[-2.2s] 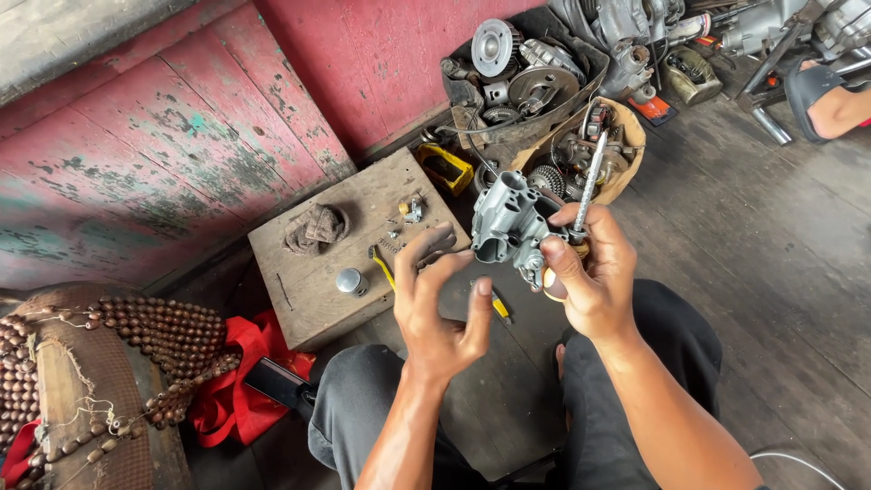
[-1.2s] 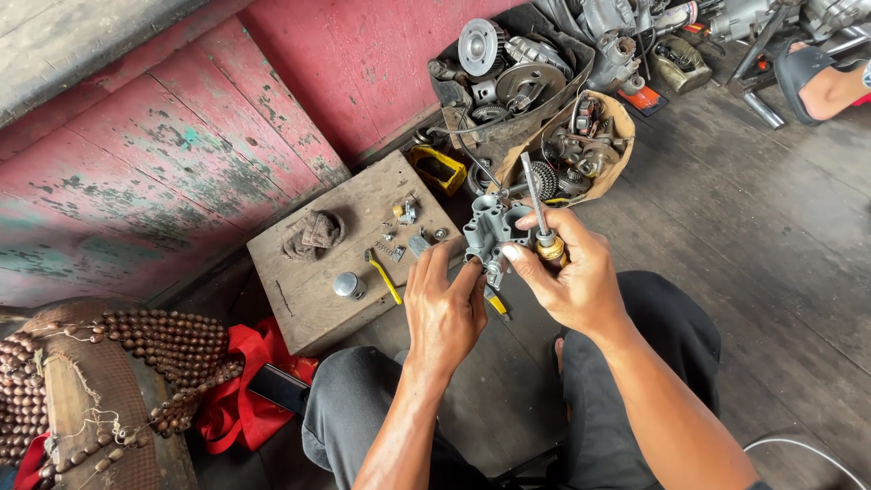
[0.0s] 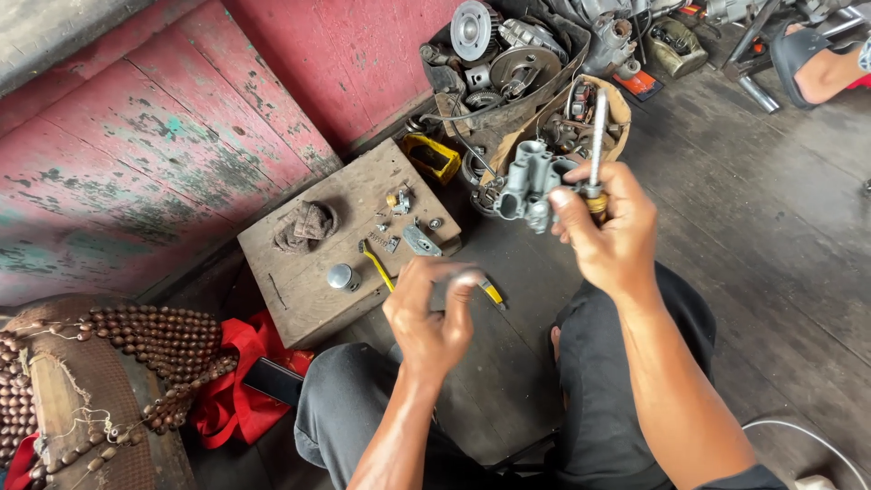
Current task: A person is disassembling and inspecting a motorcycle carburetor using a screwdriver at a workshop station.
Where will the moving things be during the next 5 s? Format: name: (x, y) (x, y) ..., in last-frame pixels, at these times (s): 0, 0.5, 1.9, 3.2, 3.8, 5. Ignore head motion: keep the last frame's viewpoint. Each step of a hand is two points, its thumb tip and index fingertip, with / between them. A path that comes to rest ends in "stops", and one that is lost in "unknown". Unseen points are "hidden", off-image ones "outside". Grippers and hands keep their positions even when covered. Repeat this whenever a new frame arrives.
grey metal carburetor body: (535, 186) (533, 202) (487, 251) (452, 235) stops
screwdriver with yellow and brown handle: (595, 188) (600, 195) (546, 233) (550, 243) (550, 238) (519, 284)
left hand: (480, 272)/(476, 274) (451, 239)/(462, 226) (434, 233)/(487, 205) (393, 221)/(430, 181) (400, 224)/(431, 184) (398, 226)/(424, 182)
right hand: (558, 191)/(565, 180) (577, 205)/(569, 193) (508, 253)/(507, 222) (569, 269)/(543, 237) (565, 250)/(547, 223) (557, 287)/(494, 255)

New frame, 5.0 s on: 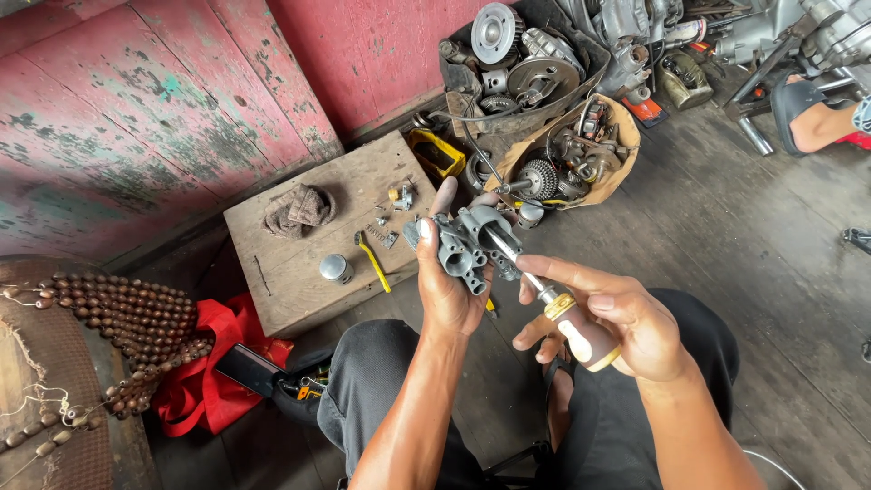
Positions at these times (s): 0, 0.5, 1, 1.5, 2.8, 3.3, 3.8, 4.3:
grey metal carburetor body: (476, 245) (481, 246) (490, 252) (494, 256) (493, 263) (493, 264) (485, 263) (479, 259)
screwdriver with yellow and brown handle: (553, 298) (544, 295) (572, 300) (563, 311) (551, 329) (555, 331) (593, 359) (584, 344)
left hand: (428, 224)/(455, 180) (441, 222)/(466, 183) (450, 224)/(477, 189) (450, 230)/(477, 191) (452, 237)/(479, 195) (453, 240)/(481, 196) (436, 234)/(477, 195) (431, 228)/(479, 202)
right hand: (597, 306)/(525, 266) (563, 309)/(516, 255) (541, 290)/(539, 265) (535, 284)/(537, 284) (537, 309)/(534, 304) (551, 305)/(537, 296) (569, 328)/(572, 321) (556, 313)/(571, 310)

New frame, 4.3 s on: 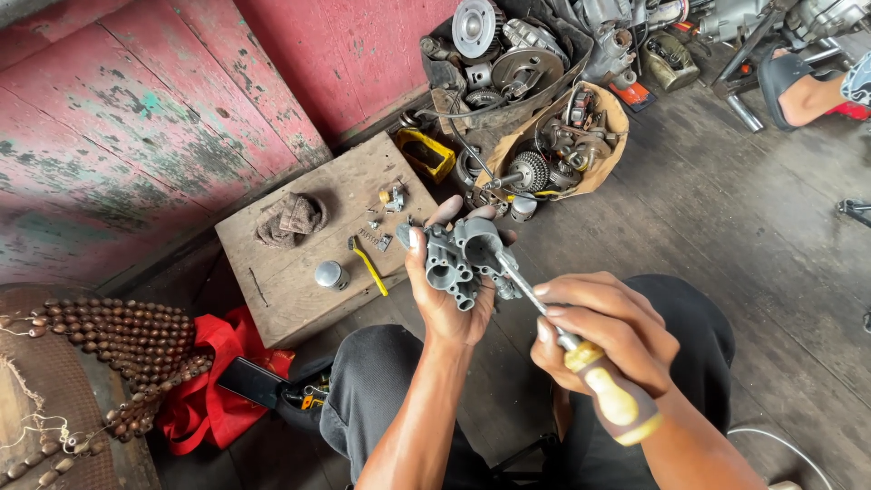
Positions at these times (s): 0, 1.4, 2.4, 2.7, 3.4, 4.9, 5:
screwdriver with yellow and brown handle: (572, 344) (547, 307) (545, 311) (542, 316) stops
left hand: (415, 233)/(462, 204) (421, 246)/(464, 225) (422, 248)/(468, 228) (421, 250)/(466, 229) (420, 248)/(466, 228) (422, 250)/(473, 230) (422, 251)/(473, 230)
right hand: (542, 315)/(556, 311) (523, 277)/(535, 282) (522, 276)/(528, 278) (517, 282)/(524, 285) (514, 290)/(522, 286) (510, 300)/(515, 283) (511, 299)/(513, 283)

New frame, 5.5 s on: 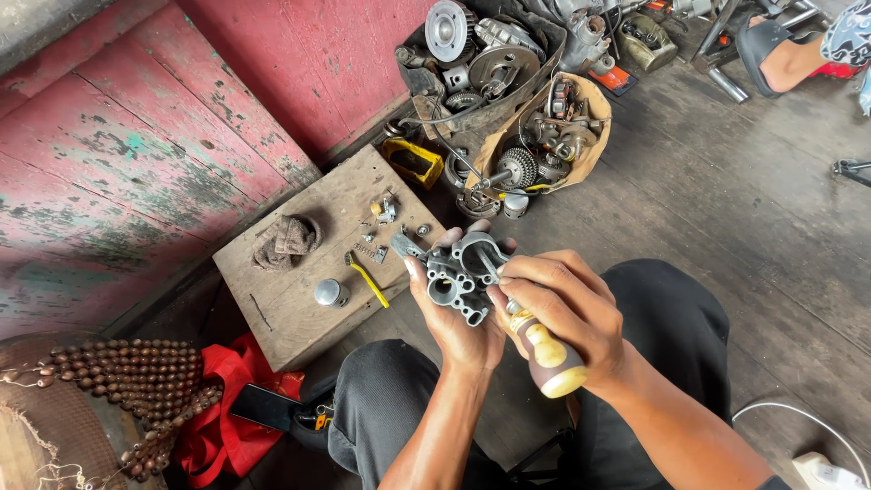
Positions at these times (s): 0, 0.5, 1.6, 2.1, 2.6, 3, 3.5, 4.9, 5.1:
screwdriver with yellow and brown handle: (521, 318) (550, 338) (553, 351) (540, 333) (543, 330) (543, 334) (544, 338) (536, 334) (533, 334)
right hand: (497, 304)/(497, 286) (515, 308)/(522, 310) (521, 318)/(525, 323) (513, 296)/(511, 307) (516, 293)/(517, 304) (518, 295)/(517, 307) (519, 296)/(517, 312) (507, 297)/(508, 307) (507, 299)/(506, 305)

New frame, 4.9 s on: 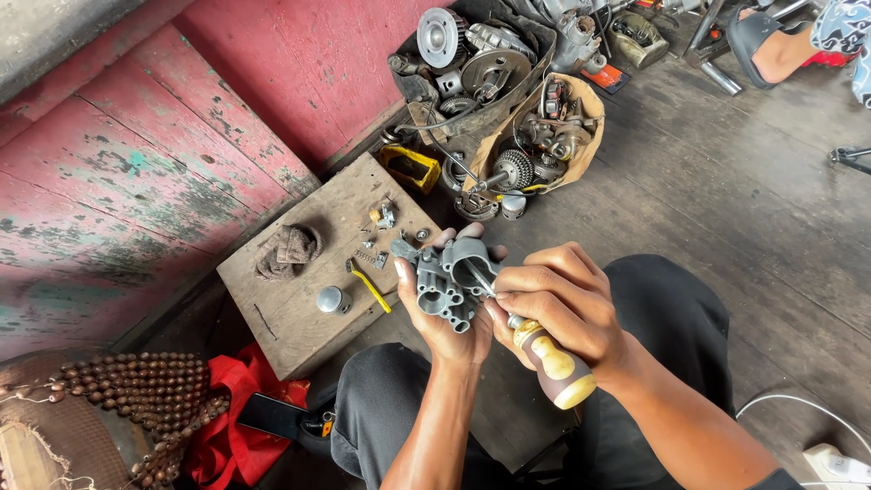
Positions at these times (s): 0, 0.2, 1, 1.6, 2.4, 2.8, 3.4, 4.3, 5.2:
screwdriver with yellow and brown handle: (524, 329) (521, 330) (599, 339) (596, 340) (508, 350) (510, 364) (500, 351) (505, 350) (509, 358)
left hand: (398, 265)/(452, 233) (395, 263)/(450, 233) (393, 259)/(451, 232) (390, 268)/(454, 235) (384, 267)/(440, 233) (384, 263)/(436, 242) (391, 263)/(441, 244) (389, 269)/(443, 233) (386, 275)/(443, 236)
right hand: (494, 295)/(497, 304) (494, 297)/(494, 303) (555, 314)/(574, 311) (556, 310)/(576, 309) (473, 330)/(484, 325) (478, 343)/(473, 324) (482, 319)/(491, 323) (477, 314)/(484, 323) (482, 320)/(490, 332)

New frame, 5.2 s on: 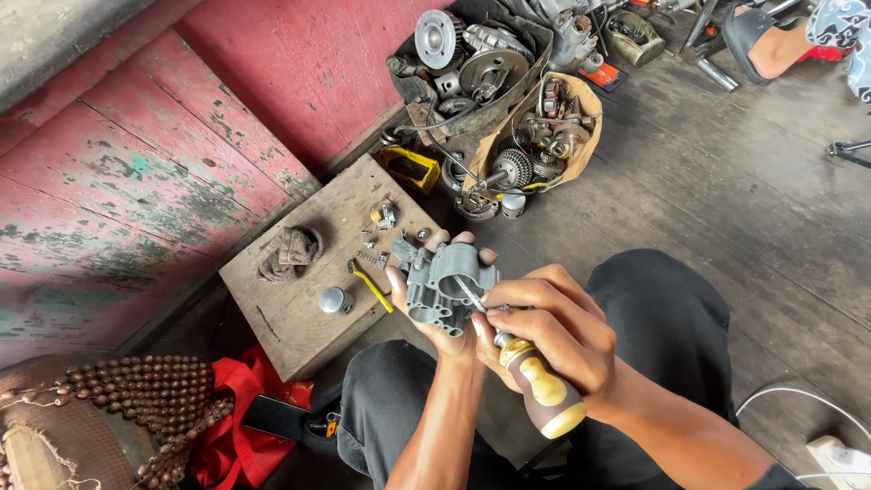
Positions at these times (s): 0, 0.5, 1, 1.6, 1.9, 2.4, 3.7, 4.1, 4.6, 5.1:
grey metal carburetor body: (448, 284) (444, 286) (452, 283) (463, 261) (456, 275) (450, 273) (449, 270) (442, 272) stops
screwdriver with yellow and brown handle: (512, 348) (510, 348) (512, 348) (532, 315) (503, 338) (486, 336) (472, 351) (482, 343) (479, 348) (475, 356)
left hand: (389, 272)/(444, 233) (386, 274)/(439, 235) (400, 285)/(437, 245) (402, 289)/(444, 218) (407, 278)/(435, 237) (379, 276)/(434, 240) (404, 265)/(443, 240) (395, 268)/(434, 239) stops
right hand: (485, 311)/(492, 323) (482, 313)/(489, 322) (474, 318)/(501, 322) (490, 300)/(506, 290) (473, 332)/(479, 310) (457, 328)/(464, 311) (465, 342)/(454, 318) (482, 324)/(463, 311) (446, 332)/(450, 320) (443, 329)/(451, 320)

